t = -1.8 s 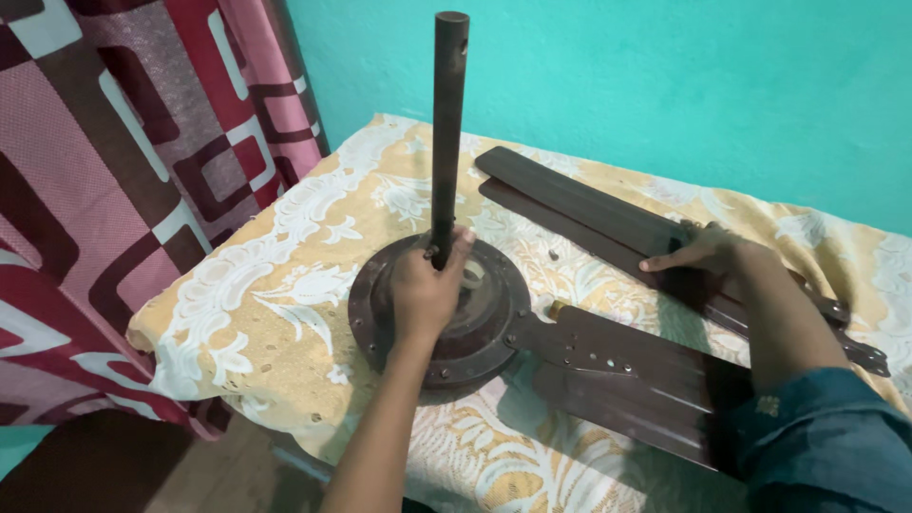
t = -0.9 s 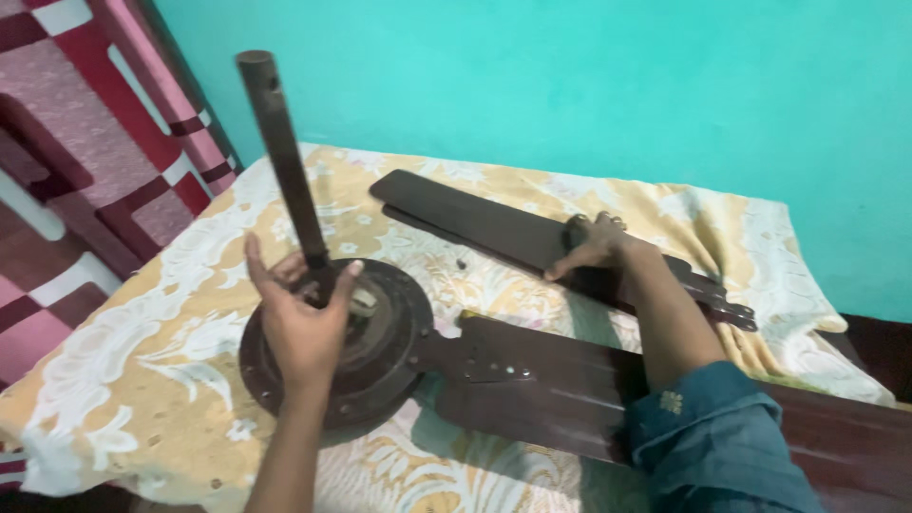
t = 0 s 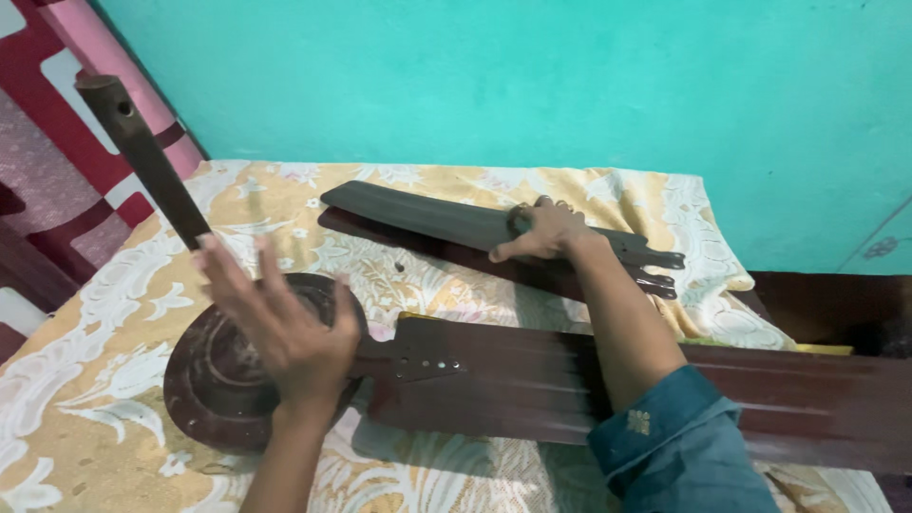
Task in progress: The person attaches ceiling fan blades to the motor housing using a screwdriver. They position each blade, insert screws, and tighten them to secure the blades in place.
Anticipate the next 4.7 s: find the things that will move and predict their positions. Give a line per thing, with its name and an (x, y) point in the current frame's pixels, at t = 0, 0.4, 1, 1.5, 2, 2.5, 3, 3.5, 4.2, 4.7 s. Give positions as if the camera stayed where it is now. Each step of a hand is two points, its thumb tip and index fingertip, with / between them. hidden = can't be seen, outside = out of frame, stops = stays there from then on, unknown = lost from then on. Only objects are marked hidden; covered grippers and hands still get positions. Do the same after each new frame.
ceiling fan motor with downrod and one blade: (256, 363) (256, 363) (256, 363) (256, 363) (256, 363) (260, 367) (284, 356) (267, 366) (282, 350) (283, 356)
dark brown fan blade: (492, 229) (479, 208) (228, 21) outside outside outside outside outside outside outside
left hand: (345, 270)/(256, 240) (398, 265)/(342, 211) (261, 99)/(261, 63) outside outside outside outside outside outside outside
right hand: (497, 264)/(512, 220) (496, 255)/(518, 202) (317, 186)/(340, 25) (179, 303)/(100, 103) (345, 387)/(344, 245) (430, 404)/(341, 336) (388, 325)/(364, 277) (201, 333)/(230, 265) (225, 310)/(251, 264) (224, 341)/(257, 311)

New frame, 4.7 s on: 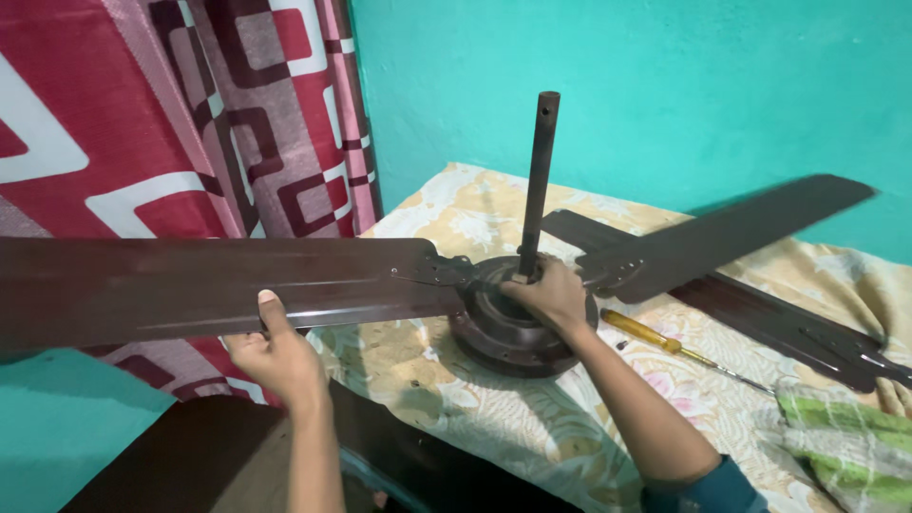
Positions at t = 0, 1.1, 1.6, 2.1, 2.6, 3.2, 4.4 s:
dark brown fan blade: (221, 288) (193, 305) (182, 308) (196, 317) (226, 309) (246, 300) (341, 318)
left hand: (265, 294)/(247, 288) (259, 308)/(249, 304) (264, 308)/(252, 302) (272, 315)/(258, 310) (316, 308)/(293, 304) (385, 287)/(362, 285) (418, 298)/(420, 296)
right hand: (504, 286)/(522, 274) (504, 214)/(520, 229) (507, 260)/(561, 228) (506, 281)/(503, 272) (515, 296)/(509, 284) (502, 287)/(492, 273) (593, 309)/(586, 300)

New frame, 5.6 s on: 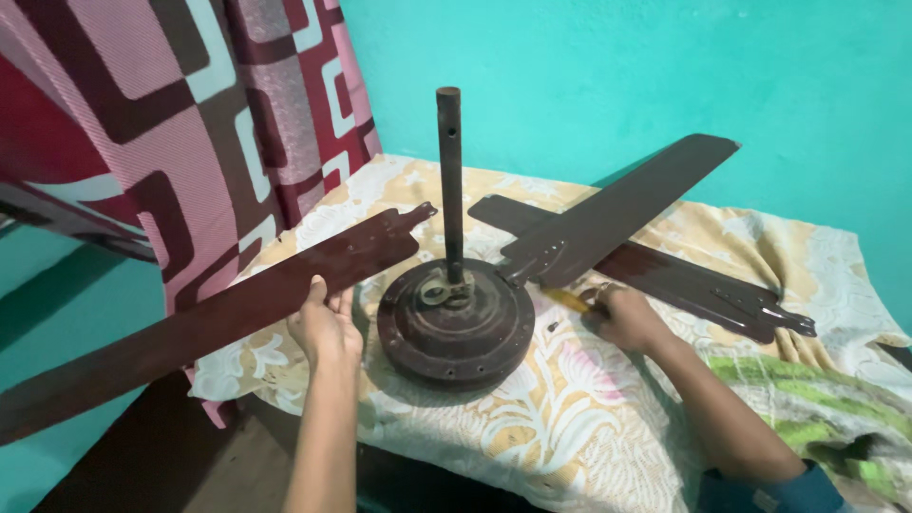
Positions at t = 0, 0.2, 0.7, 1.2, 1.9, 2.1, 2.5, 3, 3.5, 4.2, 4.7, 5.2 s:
dark brown fan blade: (228, 316) (227, 315) (173, 315) (154, 297) (182, 269) (187, 266) (196, 260) (204, 260) (208, 264) (218, 271) stops
yellow-handled screwdriver: (581, 305) (580, 305) (619, 324) stops
small dark screw: (551, 326) (551, 326) (547, 327) (524, 324) hidden hidden hidden hidden hidden hidden hidden hidden
left hand: (318, 282)/(313, 273) (319, 283)/(312, 275) (291, 310)/(277, 297) (282, 307)/(272, 297) (289, 291)/(281, 282) (287, 290)/(280, 280) (289, 287)/(286, 282) stops
right hand: (589, 320)/(583, 301) (568, 321)/(552, 298) (557, 334)/(546, 329) (542, 327)/(525, 318) (411, 261)/(405, 259) (414, 260)/(410, 258) (416, 267)/(409, 262) (416, 266)/(407, 268) (414, 261)/(415, 265) (402, 272)/(425, 261) (402, 274)/(402, 256) (409, 258)/(417, 263)

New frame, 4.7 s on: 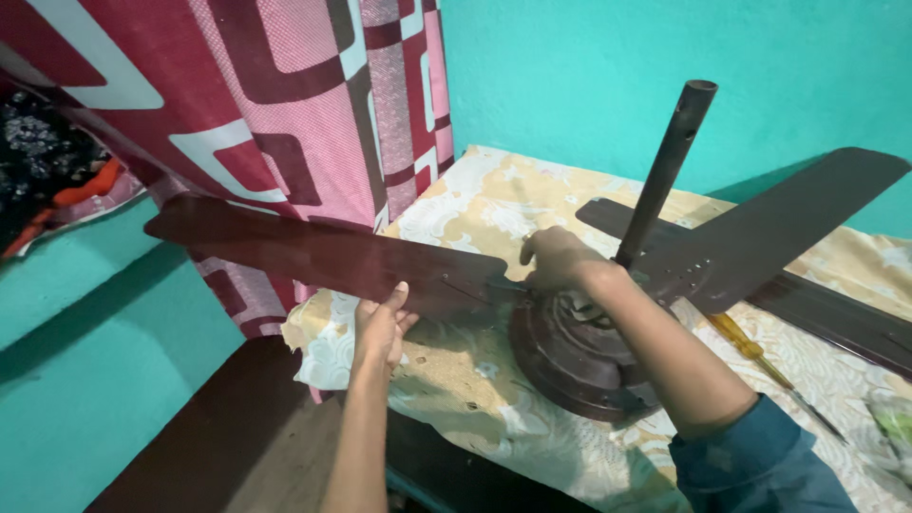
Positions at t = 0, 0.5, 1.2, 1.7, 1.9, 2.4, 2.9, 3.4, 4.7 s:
yellow-handled screwdriver: (761, 359) (761, 359) (723, 323) (770, 374) (741, 349) (592, 217) (553, 219) (544, 213) (541, 207)
right hand: (525, 282)/(522, 262) (529, 265)/(536, 271) (719, 327)/(725, 319) (773, 371)/(761, 354) (748, 353)/(735, 331) (582, 210)/(592, 121) (549, 202)/(554, 134) (542, 178)/(537, 115) (528, 152)/(519, 107)

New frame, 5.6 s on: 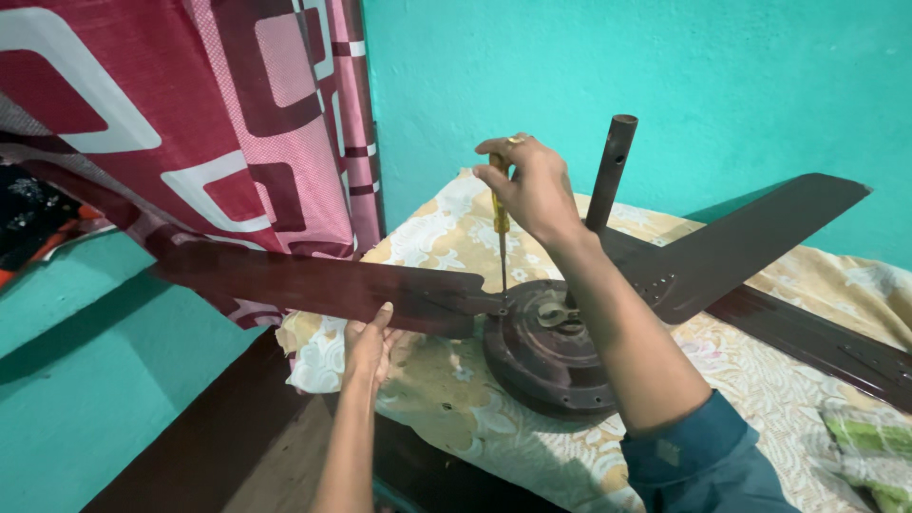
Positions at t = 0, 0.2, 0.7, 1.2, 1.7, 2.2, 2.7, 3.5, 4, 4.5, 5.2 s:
right hand: (478, 173)/(482, 151) (476, 162)/(469, 140) (478, 184)/(473, 151) (475, 174)/(479, 145) (471, 178)/(484, 150) (480, 181)/(463, 136) (477, 179)/(469, 143) (483, 172)/(488, 133) (480, 174)/(469, 136) (493, 177)/(481, 138) (489, 164)/(484, 137)

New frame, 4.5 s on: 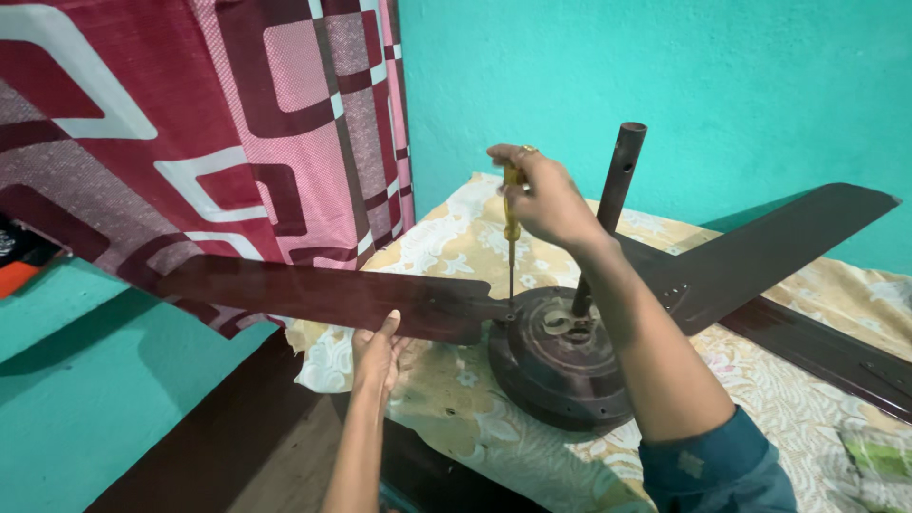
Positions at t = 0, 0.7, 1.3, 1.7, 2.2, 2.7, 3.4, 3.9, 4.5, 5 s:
dark brown fan blade: (328, 296) (327, 288) (326, 282) (326, 281) (323, 277) (327, 277) (325, 277) (330, 275) stops
right hand: (503, 186)/(492, 146) (499, 173)/(495, 145) (501, 191)/(508, 156) (503, 186)/(511, 158) (493, 183)/(497, 152) (501, 191)/(511, 151) (506, 187)/(499, 149) (504, 186)/(510, 151) (488, 199)/(477, 165) (503, 187)/(506, 153)

